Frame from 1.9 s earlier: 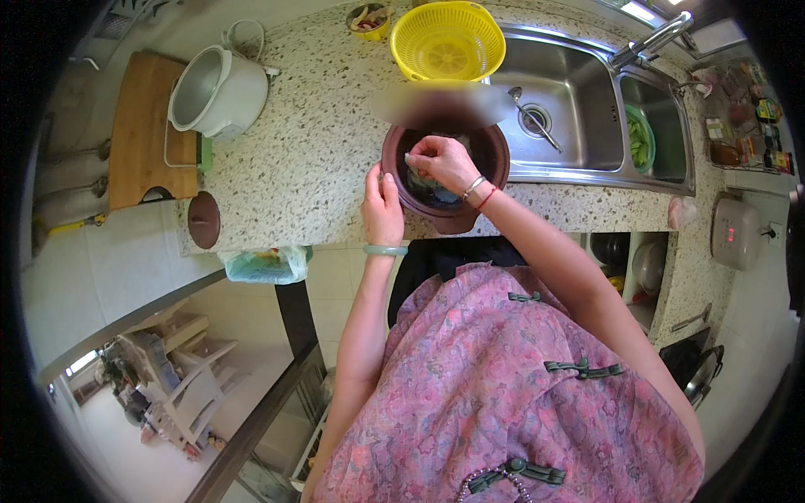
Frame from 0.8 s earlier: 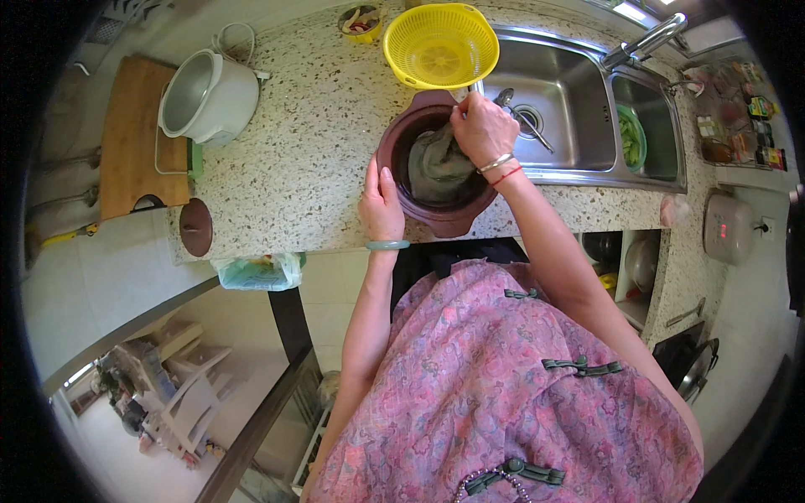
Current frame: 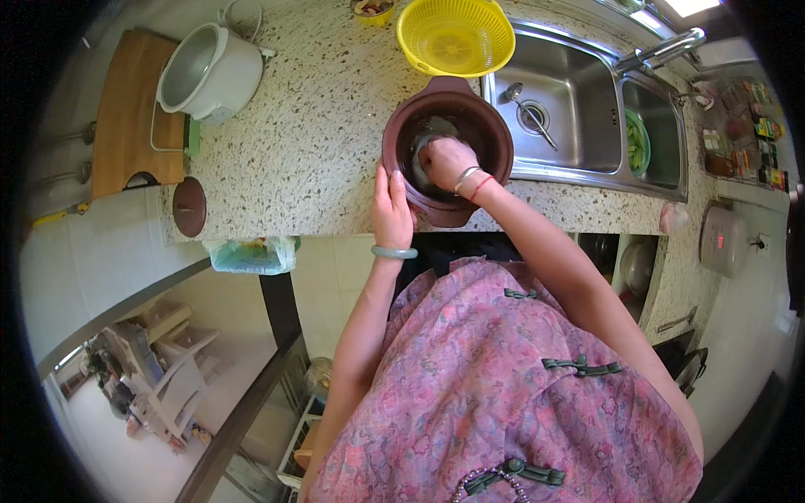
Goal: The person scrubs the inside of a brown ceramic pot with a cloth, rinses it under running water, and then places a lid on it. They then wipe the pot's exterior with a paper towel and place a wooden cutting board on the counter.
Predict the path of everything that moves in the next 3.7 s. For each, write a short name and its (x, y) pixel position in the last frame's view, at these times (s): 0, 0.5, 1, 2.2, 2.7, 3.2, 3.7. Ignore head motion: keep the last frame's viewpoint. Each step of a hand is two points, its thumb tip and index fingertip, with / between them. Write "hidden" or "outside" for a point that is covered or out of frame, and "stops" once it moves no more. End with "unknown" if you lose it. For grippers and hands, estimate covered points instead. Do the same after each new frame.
grey-green dishcloth: (431, 141) (433, 136) (428, 152) (406, 151) (421, 173) (409, 154) (419, 132)
left hand: (397, 173)/(392, 162) (375, 151)/(376, 142) (376, 149)/(373, 141) (391, 174)/(384, 162) (397, 174)/(387, 166) (416, 186)/(413, 176) (417, 186)/(404, 170)
right hand: (432, 164)/(430, 164) (395, 162)/(399, 159) (466, 195)/(465, 194) (403, 157)/(393, 146) (444, 191)/(425, 196) (422, 177)/(414, 174) (436, 149)/(432, 145)

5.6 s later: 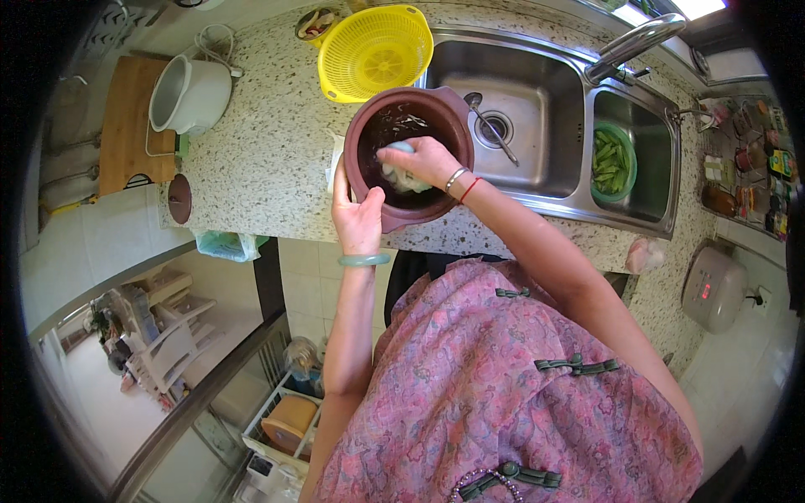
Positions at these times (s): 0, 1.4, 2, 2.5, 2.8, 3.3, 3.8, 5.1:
brown ceramic pot: (407, 155) (424, 144) (426, 141) (436, 137) (431, 144) (405, 160) (356, 169) (336, 175)
grey-green dishcloth: (404, 170) (492, 137) (485, 153) (491, 159) (494, 150) (502, 133) (495, 138) (476, 142)
left hand: (378, 189)/(352, 149) (414, 170)/(404, 123) (442, 186)/(460, 136) (450, 184)/(481, 141) (424, 178)/(429, 124) (374, 194)/(339, 161) (330, 206)/(307, 185) (472, 165)/(469, 146)
right hand: (380, 156)/(396, 159) (480, 126)/(474, 115) (474, 138)/(462, 130) (472, 134)/(462, 133) (480, 131)/(469, 125) (511, 113)/(496, 123) (489, 126)/(485, 114) (481, 105)/(476, 120)

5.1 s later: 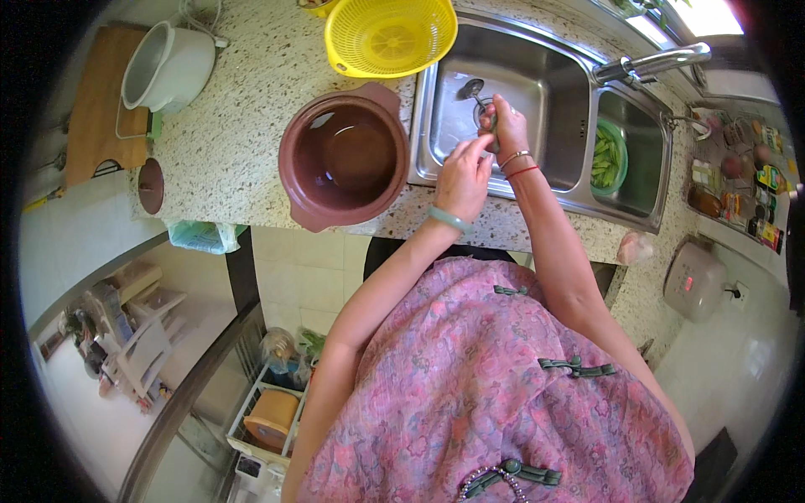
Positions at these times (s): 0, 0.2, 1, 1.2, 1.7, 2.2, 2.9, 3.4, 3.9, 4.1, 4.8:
brown ceramic pot: (345, 157) (345, 157) (345, 157) (345, 157) (345, 157) (345, 157) (345, 157) (357, 150) (365, 147) stops
grey-green dishcloth: (488, 130) (494, 129) (492, 147) (469, 128) (498, 130) (502, 120) (415, 164) (312, 120) (306, 169) (325, 201) (398, 116)
left hand: (491, 155)/(489, 134) (497, 148)/(492, 134) (464, 128)/(462, 124) (457, 115)/(458, 109) (474, 112)/(472, 98) (467, 122)/(457, 111) (384, 130)/(412, 109) (287, 184)/(280, 168) (284, 187)/(305, 165) (299, 176)/(300, 159) (321, 174)/(293, 155)
right hand: (496, 93)/(489, 108) (499, 96)/(495, 111) (516, 134)/(512, 132) (561, 117)/(547, 115) (525, 130)/(522, 123) (538, 102)/(541, 103) (428, 151)/(411, 138) (323, 110)/(326, 97) (313, 197)/(300, 191) (340, 228)/(331, 224) (403, 157)/(396, 140)

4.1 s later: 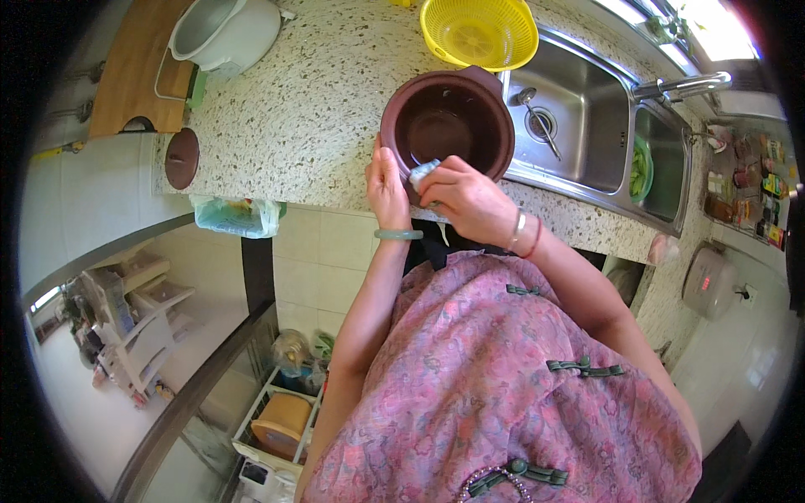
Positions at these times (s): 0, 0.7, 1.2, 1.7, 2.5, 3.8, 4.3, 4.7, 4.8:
grey-green dishcloth: (424, 175) (493, 106) (431, 91) (437, 176) (424, 156) (461, 148) (443, 175) (473, 88) (454, 82)
left hand: (385, 152)/(379, 137) (404, 154)/(376, 131) (375, 149)/(379, 136) (383, 141)/(377, 129) (400, 143)/(380, 126) (404, 144)/(383, 127) (401, 144)/(382, 127) (395, 143)/(378, 126) (392, 141)/(379, 125)
right hand: (436, 204)/(429, 199) (494, 144)/(489, 128) (434, 98)/(442, 77) (456, 173)/(446, 163) (434, 164)/(435, 162) (467, 158)/(468, 156) (469, 196)/(454, 186) (502, 94)/(493, 81) (477, 85)/(469, 73)

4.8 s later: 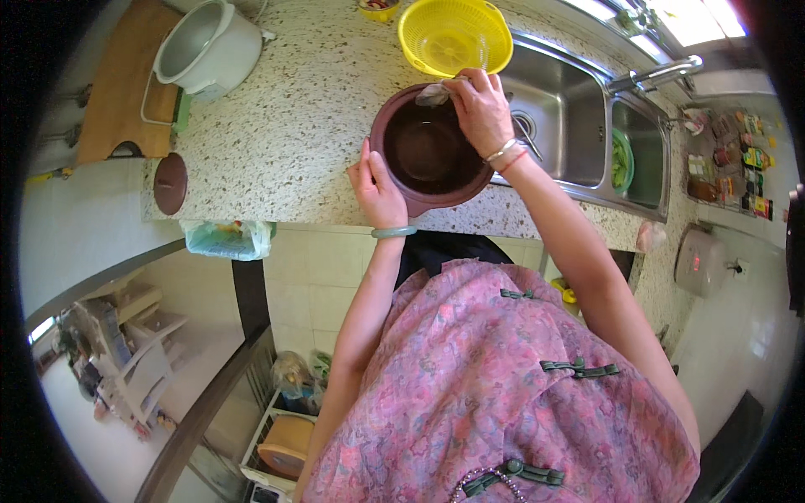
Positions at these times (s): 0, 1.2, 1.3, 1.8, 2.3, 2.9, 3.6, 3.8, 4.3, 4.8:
grey-green dishcloth: (435, 93) (372, 129) (368, 144) (478, 159) (575, 133) (581, 132) (533, 132) (539, 126) (553, 123) (516, 168)
left hand: (378, 155)/(365, 140) (355, 164)/(363, 146) (343, 171)/(363, 150) (394, 150)/(380, 128) (590, 153)/(583, 155) (578, 163)/(570, 169) (534, 152)/(518, 152) (540, 134)/(520, 130) (531, 98)/(522, 105) (526, 145)/(502, 129)
right hand: (457, 94)/(449, 83) (381, 122)/(366, 120) (376, 142)/(363, 137) (482, 131)/(474, 140) (593, 139)/(577, 115) (572, 108)/(557, 92) (540, 95)/(530, 104) (548, 101)/(534, 105) (572, 124)/(568, 119) (498, 159)/(494, 148)

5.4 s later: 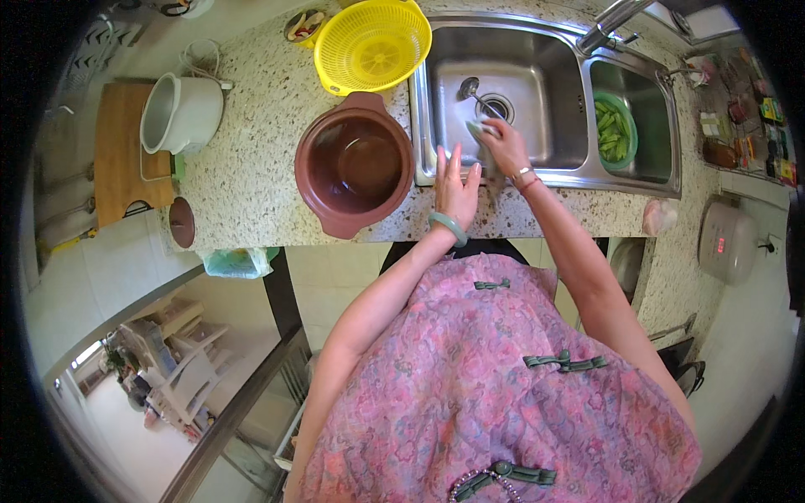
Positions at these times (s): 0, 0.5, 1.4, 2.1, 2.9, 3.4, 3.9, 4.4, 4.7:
brown ceramic pot: (355, 165) (355, 165) (355, 165) (355, 165) (361, 167) (298, 153) (158, 141) (128, 124) (142, 112)
grey-green dishcloth: (485, 157) (460, 162) (436, 157) (502, 209) (500, 215) (500, 215) (500, 215) hidden hidden
left hand: (479, 164)/(458, 142) (496, 175)/(487, 159) (478, 183)/(473, 157) (490, 185)/(485, 157) (322, 221)/(336, 227) (239, 200)/(248, 193) (131, 175)/(136, 164) (111, 142)/(116, 135) (123, 128)/(128, 121)
right hand: (482, 131)/(481, 120) (480, 183)/(477, 175) (451, 178)/(449, 165) (485, 163)/(487, 161) (392, 100)/(404, 103) (366, 80)/(371, 91) (205, 73)/(215, 77) (154, 79)/(162, 80) (168, 75)/(177, 76)

